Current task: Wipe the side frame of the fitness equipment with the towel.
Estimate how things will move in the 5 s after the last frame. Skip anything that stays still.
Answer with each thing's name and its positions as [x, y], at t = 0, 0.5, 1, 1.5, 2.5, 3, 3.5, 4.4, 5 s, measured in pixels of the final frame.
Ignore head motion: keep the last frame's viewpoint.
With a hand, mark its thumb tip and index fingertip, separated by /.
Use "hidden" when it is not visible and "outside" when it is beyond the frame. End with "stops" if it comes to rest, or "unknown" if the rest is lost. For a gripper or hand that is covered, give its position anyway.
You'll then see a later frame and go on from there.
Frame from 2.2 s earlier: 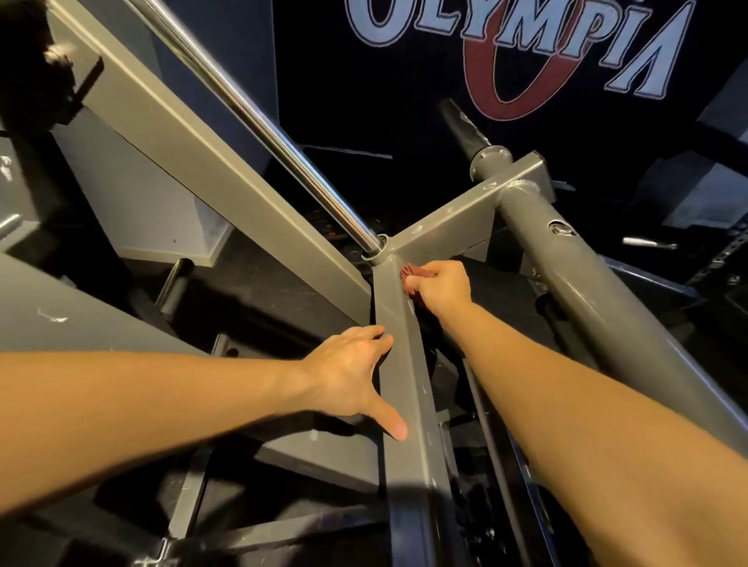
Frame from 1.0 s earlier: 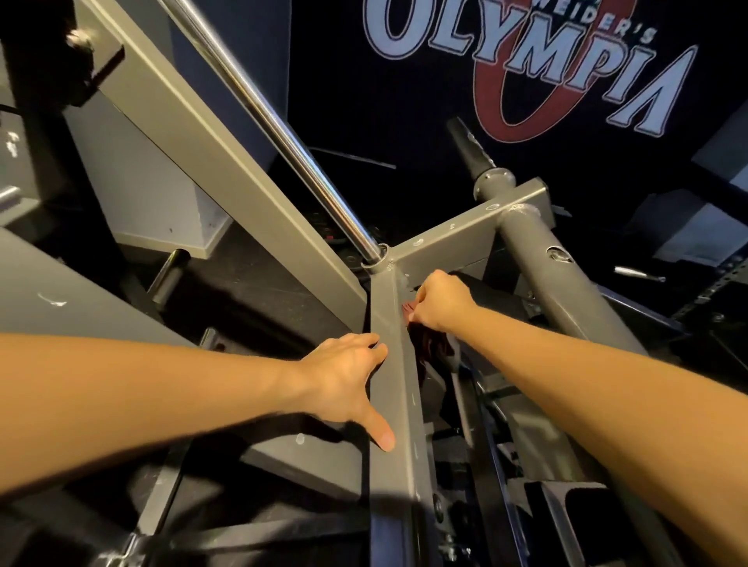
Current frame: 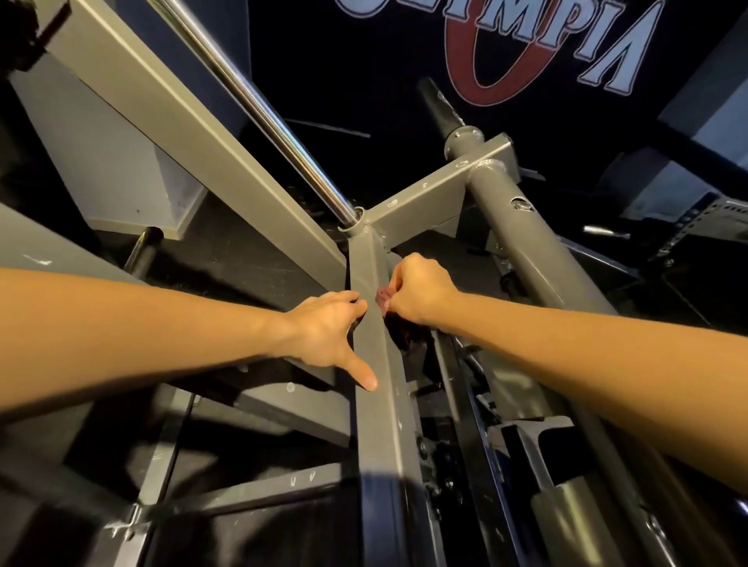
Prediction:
reddish-brown towel: [385, 299] [394, 334] [386, 342] [402, 397] [407, 463] [416, 515] outside [472, 530] outside
left hand: [377, 386]/[360, 306] [378, 401]/[367, 309] [381, 473]/[379, 350] [381, 473]/[375, 340] [389, 547]/[396, 370] [383, 540]/[396, 371] [381, 532]/[398, 371] stops
right hand: [377, 301]/[390, 295] [387, 336]/[400, 333] [378, 350]/[395, 347] [399, 397]/[412, 397] [400, 457]/[415, 470] [414, 512]/[422, 518] outside [471, 479]/[474, 480] [440, 539]/[448, 542]

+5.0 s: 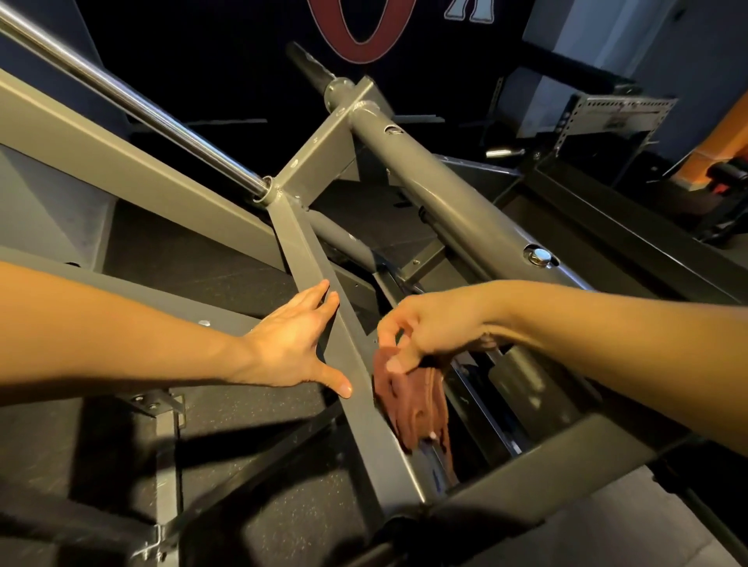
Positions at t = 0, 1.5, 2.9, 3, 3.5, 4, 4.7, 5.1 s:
reddish-brown towel: [411, 397] [395, 404] [348, 239] [317, 227] [223, 248] [176, 308] [279, 350] [297, 355]
left hand: [356, 388]/[339, 285] [354, 389]/[335, 287] [319, 257]/[316, 232] [292, 241]/[290, 218] [185, 263]/[157, 226] [93, 324]/[77, 280] [102, 313]/[84, 268] [102, 314]/[83, 271]
right hand: [392, 369]/[395, 366] [380, 373]/[385, 366] [342, 209]/[334, 211] [311, 191]/[296, 194] [216, 208]/[226, 211] [182, 319]/[181, 313] [249, 326]/[264, 321] [271, 340]/[276, 321]

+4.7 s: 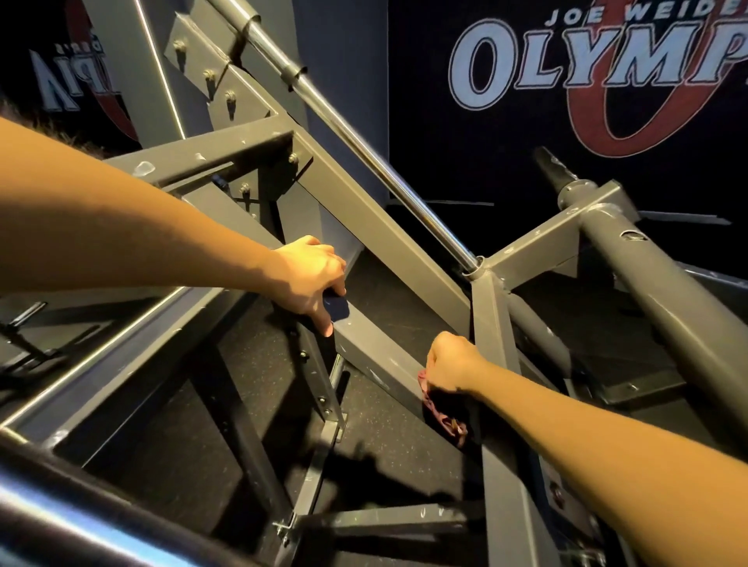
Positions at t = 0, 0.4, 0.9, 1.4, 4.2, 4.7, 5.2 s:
reddish-brown towel: [439, 410] [454, 424] [432, 397] [390, 362] [310, 281] [280, 243] [248, 203]
left hand: [338, 327]/[340, 294] [338, 327]/[338, 296] [338, 328]/[338, 298] [295, 299]/[307, 264] unknown
right hand: [423, 377]/[436, 378] [436, 398]/[446, 383] [419, 363]/[425, 354] [371, 324]/[383, 327] [287, 280]/[287, 271] unknown

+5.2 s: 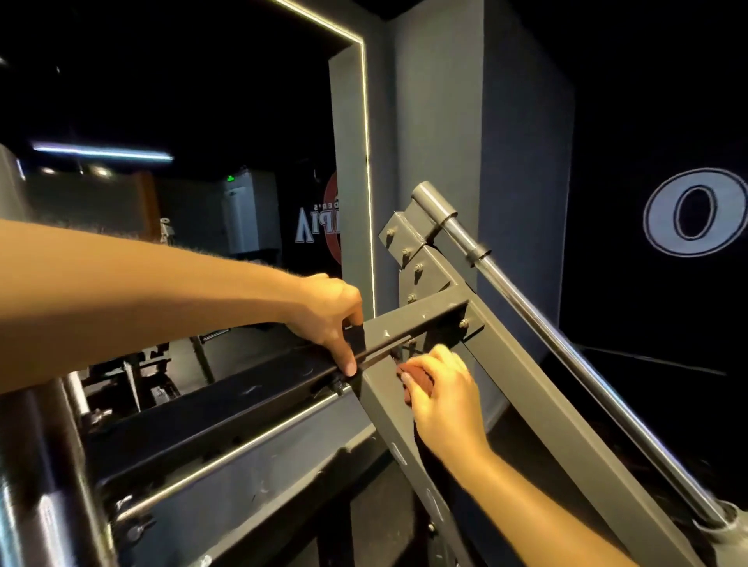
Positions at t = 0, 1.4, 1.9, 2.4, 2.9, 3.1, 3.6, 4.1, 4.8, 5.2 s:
reddish-brown towel: [415, 380] [413, 303] [426, 304] [425, 303] [422, 305] [388, 326] [418, 314] [438, 298] [427, 309] [428, 302]
left hand: [358, 372]/[349, 345] [359, 370]/[356, 342] [362, 366]/[359, 344] [364, 365]/[361, 341] [363, 363]/[360, 344] [365, 362]/[359, 346] [363, 362]/[363, 344] [362, 363]/[362, 345] [362, 366]/[363, 346] [364, 370]/[365, 332]
right hand: [400, 371]/[397, 364] [408, 306]/[414, 285] [422, 303]/[424, 286] [421, 305]/[421, 290] [420, 306]/[414, 299] [394, 339]/[389, 316] [425, 323]/[415, 309] [441, 301]/[434, 291] [431, 321]/[426, 303] [431, 305]/[425, 292]

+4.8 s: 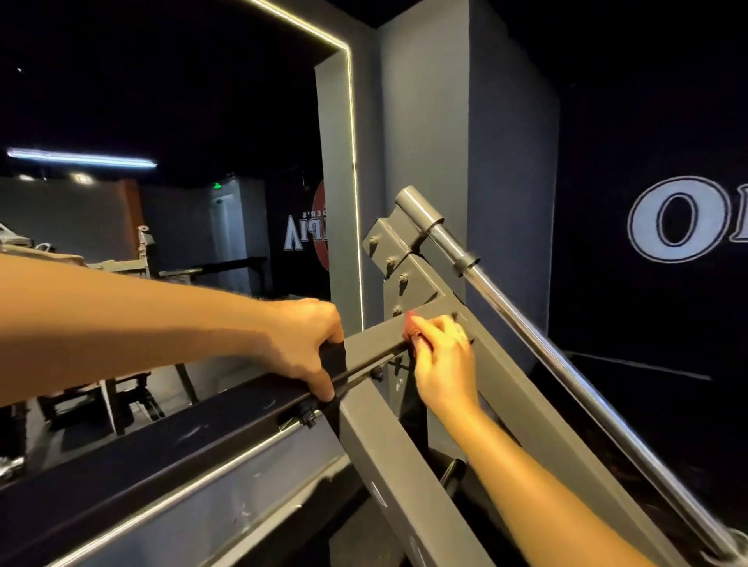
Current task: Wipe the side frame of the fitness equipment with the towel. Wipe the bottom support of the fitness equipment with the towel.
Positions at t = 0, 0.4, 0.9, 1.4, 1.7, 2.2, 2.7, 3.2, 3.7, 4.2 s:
reddish-brown towel: [413, 324] [413, 316] [353, 341] [252, 390] [338, 352] [340, 363] [319, 361] [244, 395] [251, 391] [315, 371]
left hand: [337, 392]/[340, 368] [339, 399]/[342, 352] [225, 431]/[265, 353] [80, 412]/[146, 374] outside/[71, 397] outside/[51, 373] outside/[58, 378] outside/[55, 378] outside/[48, 382] outside/[44, 390]
right hand: [417, 337]/[411, 317] [417, 319]/[410, 304] [359, 350]/[347, 335] [261, 415]/[246, 383] [343, 363]/[335, 344] [344, 378]/[337, 360] [323, 375]/[315, 364] [247, 419]/[233, 398] [250, 410]/[237, 398] [321, 382]/[309, 361]

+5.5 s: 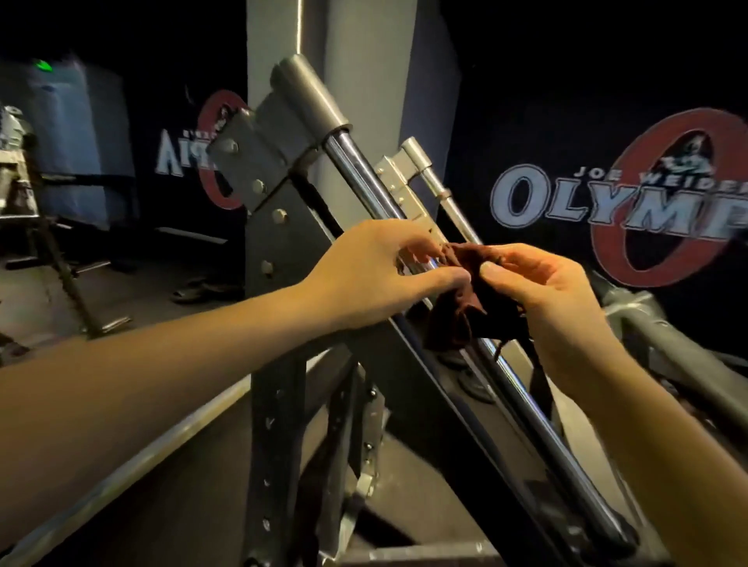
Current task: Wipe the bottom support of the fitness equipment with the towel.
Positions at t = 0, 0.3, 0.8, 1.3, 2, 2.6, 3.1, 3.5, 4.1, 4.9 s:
reddish-brown towel: [473, 295] [509, 384] outside outside outside outside outside outside outside outside
left hand: [464, 269]/[447, 261] [499, 370]/[487, 348] [544, 564]/[550, 554] outside outside outside outside outside outside outside
right hand: [484, 271]/[466, 257] [531, 357]/[521, 345] outside outside outside outside outside outside outside outside

